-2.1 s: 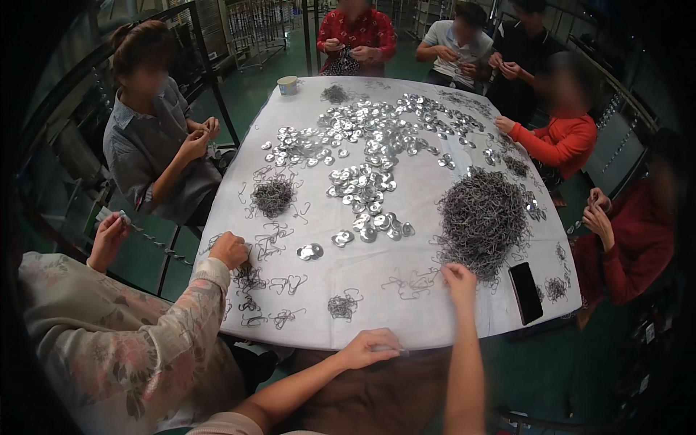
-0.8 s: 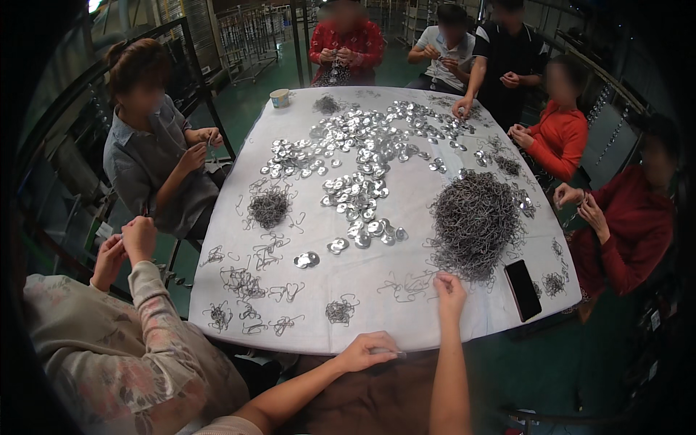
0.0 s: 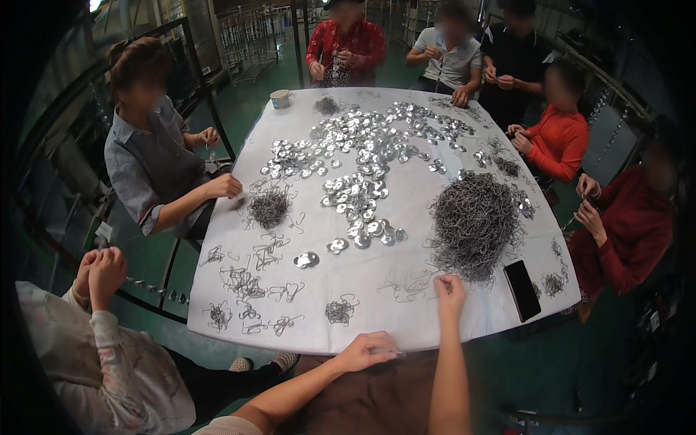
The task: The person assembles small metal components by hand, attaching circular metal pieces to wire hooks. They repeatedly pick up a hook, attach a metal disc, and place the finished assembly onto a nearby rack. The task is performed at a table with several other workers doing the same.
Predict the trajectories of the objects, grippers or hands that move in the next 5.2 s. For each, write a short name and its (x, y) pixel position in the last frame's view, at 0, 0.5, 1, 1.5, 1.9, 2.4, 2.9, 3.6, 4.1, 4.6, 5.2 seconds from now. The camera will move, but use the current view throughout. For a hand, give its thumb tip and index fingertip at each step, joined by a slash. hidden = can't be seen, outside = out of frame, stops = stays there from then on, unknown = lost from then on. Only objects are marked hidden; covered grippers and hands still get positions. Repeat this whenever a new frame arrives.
wire hook: hidden hidden hidden hidden hidden hidden hidden (408, 287) (415, 345) (421, 351) hidden
left hand: (393, 355)/(397, 351) (393, 355)/(398, 351) (397, 360)/(402, 354) (400, 364)/(404, 359) (403, 352)/(408, 346) (401, 347)/(405, 330) (397, 357)/(402, 352) (397, 356)/(400, 350) (396, 356)/(396, 351) (375, 311)/(379, 305) (335, 247)/(334, 240)
right hand: (436, 280)/(440, 279) (436, 279)/(439, 277) (454, 280)/(456, 277) (437, 304)/(439, 301) (343, 280)/(341, 281) (293, 309)/(290, 302) (409, 271)/(410, 269) (409, 287)/(411, 284) (412, 352)/(416, 351) (414, 358)/(421, 356) (406, 359)/(414, 357)

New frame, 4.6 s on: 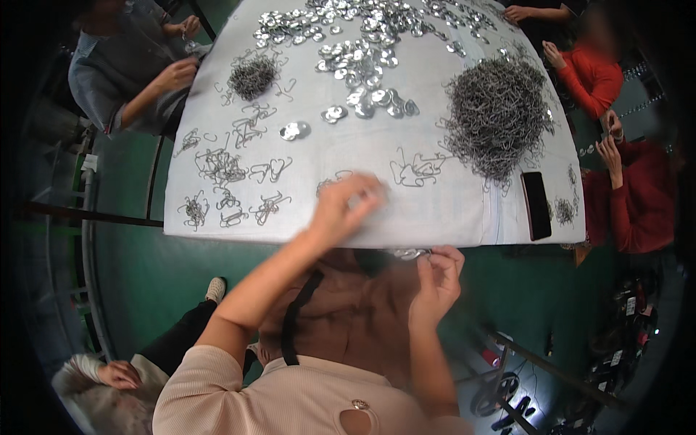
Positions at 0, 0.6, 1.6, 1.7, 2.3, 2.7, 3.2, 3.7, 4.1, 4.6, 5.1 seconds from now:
shiny metal disc: (334, 113) (325, 109) (410, 250) (412, 250) (410, 246) (419, 247) (415, 247) (413, 249) (420, 254) hidden hidden
left hand: (374, 196)/(379, 189) (327, 119)/(326, 112) (400, 255)/(404, 249) (400, 255)/(403, 249) (401, 252)/(405, 243) (409, 252)/(410, 244) (408, 256)/(410, 247) (404, 258)/(406, 247) (409, 261)/(412, 251) (404, 258)/(409, 252) (395, 262)/(401, 258)
right hand: (418, 259)/(426, 259) (408, 259)/(417, 259) (400, 266)/(408, 266) (400, 266)/(409, 266) (402, 260)/(411, 260) (406, 258)/(414, 261) (407, 259)/(416, 261) (407, 259)/(413, 261) (412, 261)/(418, 260) (446, 247)/(454, 239) (409, 175)/(422, 166)

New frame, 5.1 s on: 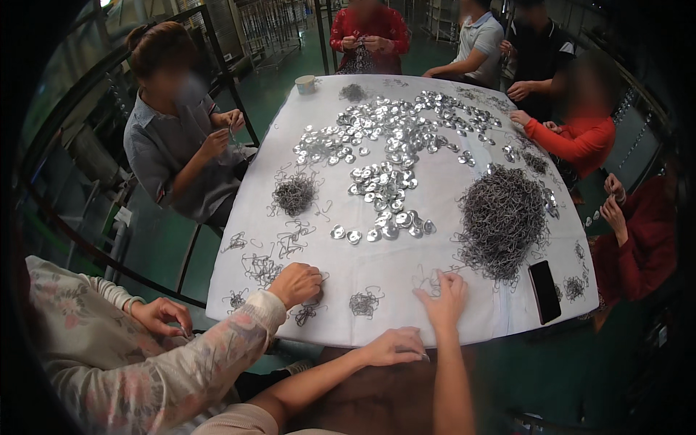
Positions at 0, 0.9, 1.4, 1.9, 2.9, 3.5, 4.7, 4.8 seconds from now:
right hand: (430, 285)/(442, 276) (434, 289)/(436, 286) (434, 289)/(436, 287) (435, 289)/(436, 287) (435, 289)/(436, 287) (435, 289)/(436, 287) (458, 274)/(460, 269) (460, 270)/(462, 265)

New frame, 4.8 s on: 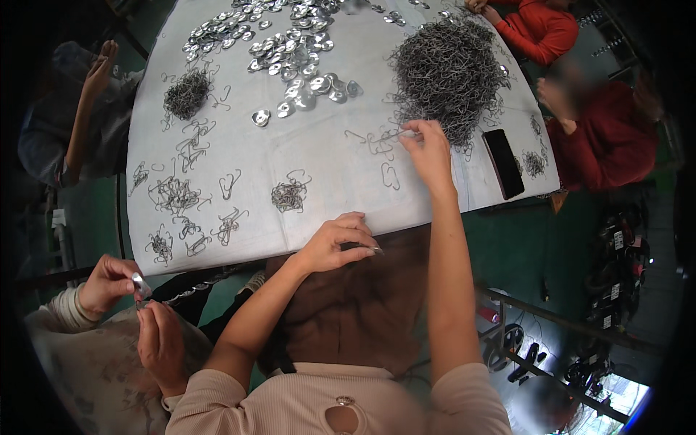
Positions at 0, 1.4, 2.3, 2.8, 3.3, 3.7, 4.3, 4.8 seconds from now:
chain of metal discs and hooks: (374, 250) (381, 242) (387, 253) (379, 246) (377, 241) (376, 230) (368, 250) (378, 257)
shiny metal disc: (261, 117) (261, 117) (325, 178) (376, 228) (377, 227) (374, 226) (371, 246) hidden
wire hook: (405, 133) (402, 229) (403, 255) hidden hidden hidden hidden hidden
left hand: (369, 254)/(374, 247) (371, 250)/(373, 240) (270, 115)/(264, 104) (381, 228)/(390, 218) (375, 239)/(379, 225) (371, 235)/(375, 224) (364, 259)/(373, 245) (367, 265)/(377, 252)
right hand: (401, 137)/(403, 131) (404, 234)/(403, 232) (397, 260)/(404, 255) (384, 249)/(391, 243) (383, 244)/(390, 240) (395, 225)/(398, 219) (367, 149)/(371, 145) (390, 146)/(397, 144)

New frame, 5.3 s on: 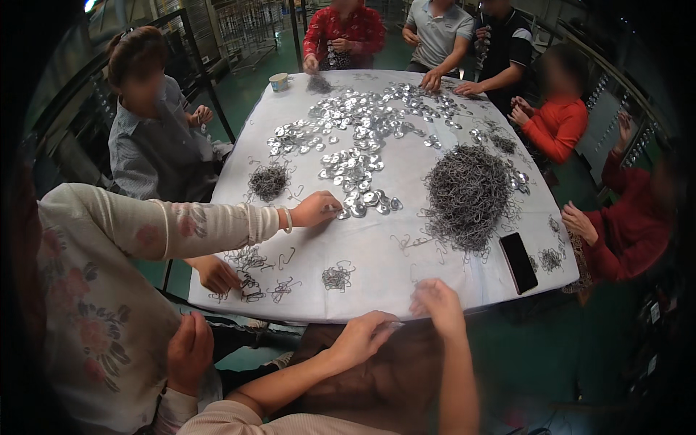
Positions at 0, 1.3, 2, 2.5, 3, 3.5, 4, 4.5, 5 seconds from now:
chain of metal discs and hooks: (393, 325) (397, 318) (393, 317) (392, 315) (398, 313) (393, 310) (386, 319) (383, 319) (389, 316)
shiny metal disc: hidden hidden (395, 296) (395, 307) (401, 312) (395, 310) (388, 318) (385, 318) (391, 315)
wire hook: hidden hidden hidden hidden hidden hidden hidden (430, 253) (413, 269)
left hand: (392, 330)/(395, 319) (386, 217)/(388, 210) (388, 300)/(400, 290) (384, 311)/(395, 305) (393, 317)/(404, 306) (393, 316)/(398, 307) (382, 325)/(388, 315) stops
right hand: (419, 290)/(416, 289) (405, 326)/(408, 323) (399, 320)/(402, 318) (396, 320)/(401, 318) (400, 320)/(404, 318) (417, 296)/(419, 291) (397, 238)/(402, 237) (424, 254)/(428, 251) (415, 269)/(414, 267)

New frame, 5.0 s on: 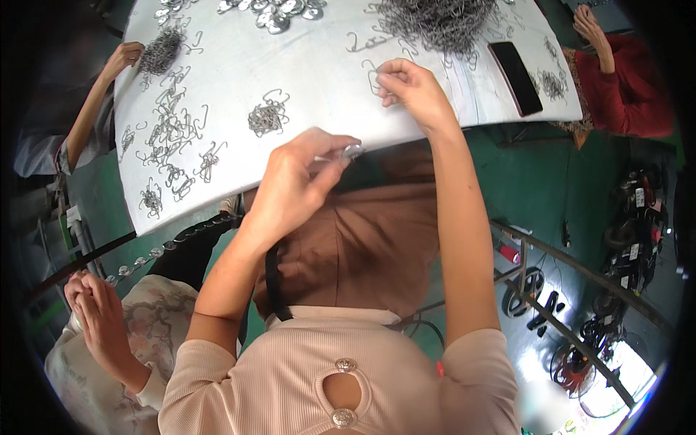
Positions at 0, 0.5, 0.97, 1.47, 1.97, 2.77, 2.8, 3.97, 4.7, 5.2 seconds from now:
chain of metal discs and hooks: (348, 152) (367, 152) (370, 156) (373, 157) (368, 159) (362, 163) (362, 166) (443, 155) hidden hidden
shiny metal disc: (351, 151) (367, 148) hidden hidden hidden hidden hidden hidden hidden hidden
shiny metal disc: hidden hidden hidden (279, 28) (324, 78) (365, 162) (366, 164) hidden hidden hidden
wire hook: (373, 79) (378, 141) hidden hidden hidden hidden hidden hidden hidden hidden
wire hook: (373, 83) (373, 83) (373, 83) (373, 83) (373, 83) (373, 83) (373, 83) (508, 165) hidden hidden
left hand: (338, 164)/(350, 145) (353, 159)/(354, 143) (278, 36)/(274, 34) (281, 31)/(277, 24) (315, 78)/(313, 77) (349, 176)/(346, 170) (351, 177)/(348, 172) (404, 138)/(411, 122) (410, 161)/(449, 121) (422, 164)/(456, 137)
right hand: (375, 79)/(373, 77) (380, 154)/(382, 150) (391, 168)/(396, 161) (384, 168)/(392, 164) (377, 168)/(383, 164) (384, 103)/(390, 99) (380, 96)/(387, 93) (503, 167)/(504, 165) unknown

